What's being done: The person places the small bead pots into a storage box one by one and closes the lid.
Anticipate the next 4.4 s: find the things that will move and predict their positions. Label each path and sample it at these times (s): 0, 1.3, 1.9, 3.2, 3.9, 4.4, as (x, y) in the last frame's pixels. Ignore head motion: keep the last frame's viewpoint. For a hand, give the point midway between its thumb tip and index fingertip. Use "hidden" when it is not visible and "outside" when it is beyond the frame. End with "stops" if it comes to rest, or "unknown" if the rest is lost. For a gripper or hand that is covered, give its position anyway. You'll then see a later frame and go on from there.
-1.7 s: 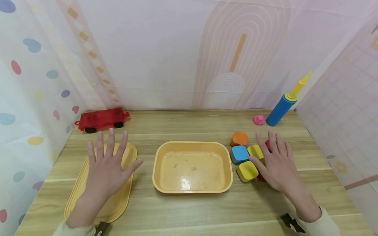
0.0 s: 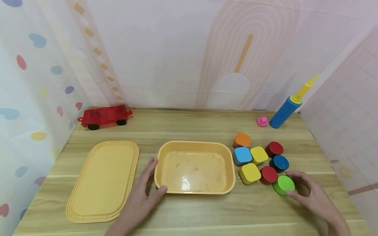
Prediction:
green round bead pot: (284, 186) (293, 181) (277, 173) (210, 159) (187, 156) (184, 157)
right hand: (275, 180) (284, 178) (268, 170) (201, 159) (178, 156) (174, 157)

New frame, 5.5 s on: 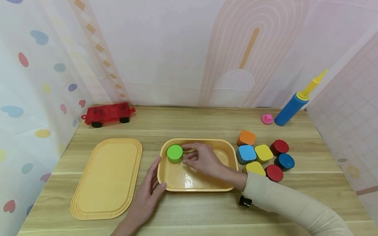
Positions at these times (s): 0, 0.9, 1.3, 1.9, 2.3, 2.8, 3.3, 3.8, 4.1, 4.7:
right hand: (173, 155) (173, 155) (175, 155) (186, 154) (198, 156) (220, 158) (246, 159) (263, 162) (269, 164) (265, 171)

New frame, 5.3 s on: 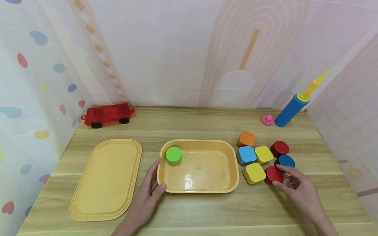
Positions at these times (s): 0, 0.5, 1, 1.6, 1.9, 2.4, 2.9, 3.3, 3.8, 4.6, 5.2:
red round bead pot: (273, 175) (274, 178) (275, 179) (281, 178) (285, 174) (279, 165) (266, 161) (248, 158) (228, 158) (205, 160) (197, 161)
right hand: (265, 174) (266, 176) (265, 177) (271, 175) (276, 171) (272, 162) (256, 157) (239, 156) (218, 155) (196, 159) (188, 162)

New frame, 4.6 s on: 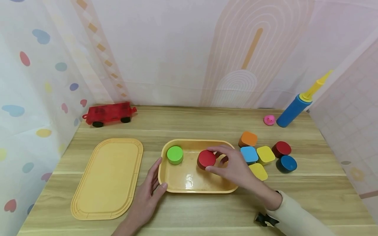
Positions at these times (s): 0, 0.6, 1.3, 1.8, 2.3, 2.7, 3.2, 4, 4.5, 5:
red round bead pot: (207, 160) (198, 161) (193, 156) stops
right hand: (197, 159) (189, 162) (189, 157) (189, 156) (190, 156) (193, 154) (198, 154) (215, 158) (232, 160) (252, 158)

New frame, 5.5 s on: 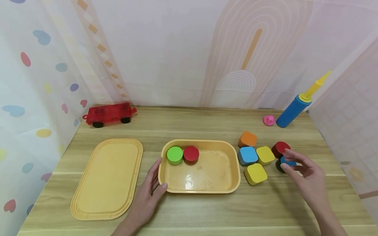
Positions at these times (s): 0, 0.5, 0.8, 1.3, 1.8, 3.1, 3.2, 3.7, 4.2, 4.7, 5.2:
dark blue round bead pot: (286, 164) (286, 164) (286, 164) (286, 166) (286, 168) (290, 165) (289, 164) (274, 164) (258, 161) (239, 161) (225, 163)
right hand: (274, 157) (284, 155) (279, 159) (277, 162) (278, 165) (283, 163) (281, 162) (267, 161) (251, 158) (231, 158) (217, 162)

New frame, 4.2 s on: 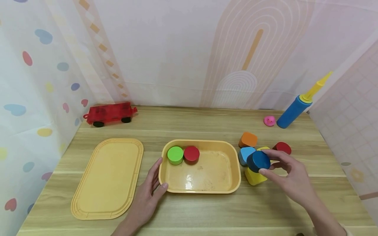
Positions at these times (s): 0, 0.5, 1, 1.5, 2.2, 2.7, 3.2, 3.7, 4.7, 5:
dark blue round bead pot: (259, 161) (240, 162) (226, 164) (217, 160) (209, 160) (208, 157) stops
right hand: (251, 158) (231, 159) (217, 162) (209, 160) (200, 159) (199, 157) (201, 155) (202, 155) (211, 152) (214, 153)

